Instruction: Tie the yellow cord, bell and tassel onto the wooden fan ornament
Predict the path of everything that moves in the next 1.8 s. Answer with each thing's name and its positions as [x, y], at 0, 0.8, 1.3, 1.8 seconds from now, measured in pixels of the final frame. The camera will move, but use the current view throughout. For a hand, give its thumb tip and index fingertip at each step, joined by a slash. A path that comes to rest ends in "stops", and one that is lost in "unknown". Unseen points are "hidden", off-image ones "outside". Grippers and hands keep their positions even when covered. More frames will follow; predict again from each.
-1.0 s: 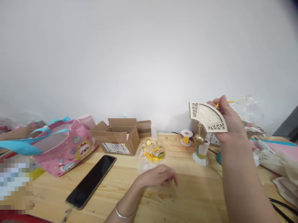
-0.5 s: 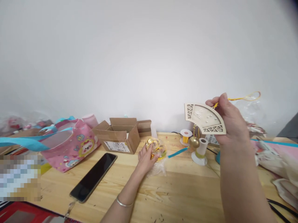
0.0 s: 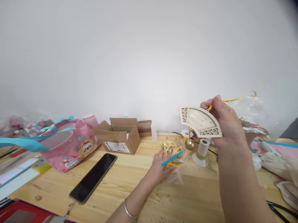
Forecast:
wooden fan ornament with cord, bell and tassel: [201, 121] [161, 144] [121, 178] [118, 172]
left hand: [175, 166]/[174, 154] [147, 143]/[159, 143] [107, 198]/[118, 198] [97, 208]/[103, 200]
right hand: [215, 95]/[208, 106] [158, 121]/[158, 130] [123, 158]/[123, 167] [118, 156]/[118, 160]

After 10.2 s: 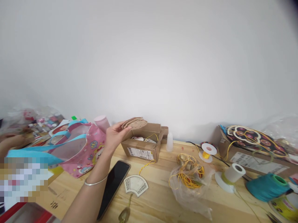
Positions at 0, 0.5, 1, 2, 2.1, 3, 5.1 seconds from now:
small open cardboard box: [143, 144] [143, 144] [143, 144] [141, 145] [140, 145] [136, 149] [135, 148]
stack of round wooden cutouts: [134, 124] [124, 147] [147, 178] [150, 131] [150, 130] [140, 139] [141, 151]
left hand: [131, 127]/[130, 122] [120, 151]/[115, 142] [141, 179]/[140, 165] [135, 147]/[134, 137] [132, 147]/[132, 139] [119, 168]/[128, 163] [120, 164]/[128, 161]

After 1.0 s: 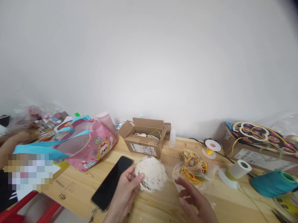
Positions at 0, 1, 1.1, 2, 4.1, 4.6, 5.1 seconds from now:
small open cardboard box: [145, 138] [144, 141] [144, 141] [140, 145] stops
stack of round wooden cutouts: [151, 173] [153, 126] [154, 125] [144, 134] [144, 147] [144, 146] [138, 146]
left hand: [145, 174]/[144, 161] [138, 143]/[136, 133] [135, 143]/[135, 135] [123, 162]/[131, 158] [124, 159]/[132, 156] stops

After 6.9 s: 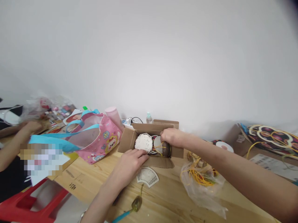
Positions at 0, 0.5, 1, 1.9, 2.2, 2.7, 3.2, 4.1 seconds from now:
stack of round wooden cutouts: [144, 143] [144, 143] [144, 143] [144, 143] [144, 143] [144, 143] [148, 145] [149, 148]
left hand: [145, 160]/[149, 158] [148, 158]/[151, 156] [148, 156]/[150, 155] [148, 156]/[151, 155] [148, 156]/[152, 154] [148, 156]/[152, 154] [145, 160]/[153, 140] [148, 158]/[151, 141]
right hand: [168, 140]/[166, 143] [163, 140]/[159, 140] unknown

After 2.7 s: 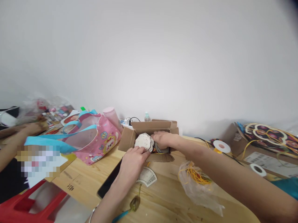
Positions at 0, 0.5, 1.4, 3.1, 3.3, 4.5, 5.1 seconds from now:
stack of round wooden cutouts: [144, 142] [145, 145] [146, 148] hidden hidden hidden hidden
left hand: [146, 156]/[150, 154] [143, 160]/[150, 140] [146, 158]/[149, 141] [148, 160]/[149, 143] [149, 161]/[149, 138] [151, 162]/[159, 150] [152, 157]/[156, 147]
right hand: [161, 148]/[153, 140] [164, 151]/[155, 144] [163, 141]/[155, 143] unknown

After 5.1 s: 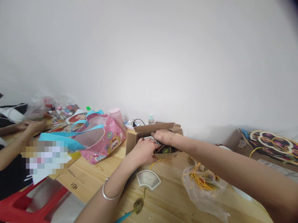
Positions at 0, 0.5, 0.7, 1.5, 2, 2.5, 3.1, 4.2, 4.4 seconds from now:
small open cardboard box: [154, 142] [154, 143] [152, 141] [150, 138] [146, 140] [147, 136] stops
stack of flower-shaped wooden cutouts: hidden hidden hidden [164, 122] [177, 127] [196, 164] [201, 181] [203, 191] [205, 195]
left hand: [157, 159]/[161, 150] [156, 159]/[159, 148] [154, 158]/[157, 147] [149, 147]/[152, 139] [139, 150]/[148, 147] [167, 157]/[165, 139] [193, 182]/[199, 174] [195, 191]/[198, 183] [203, 198]/[200, 183]

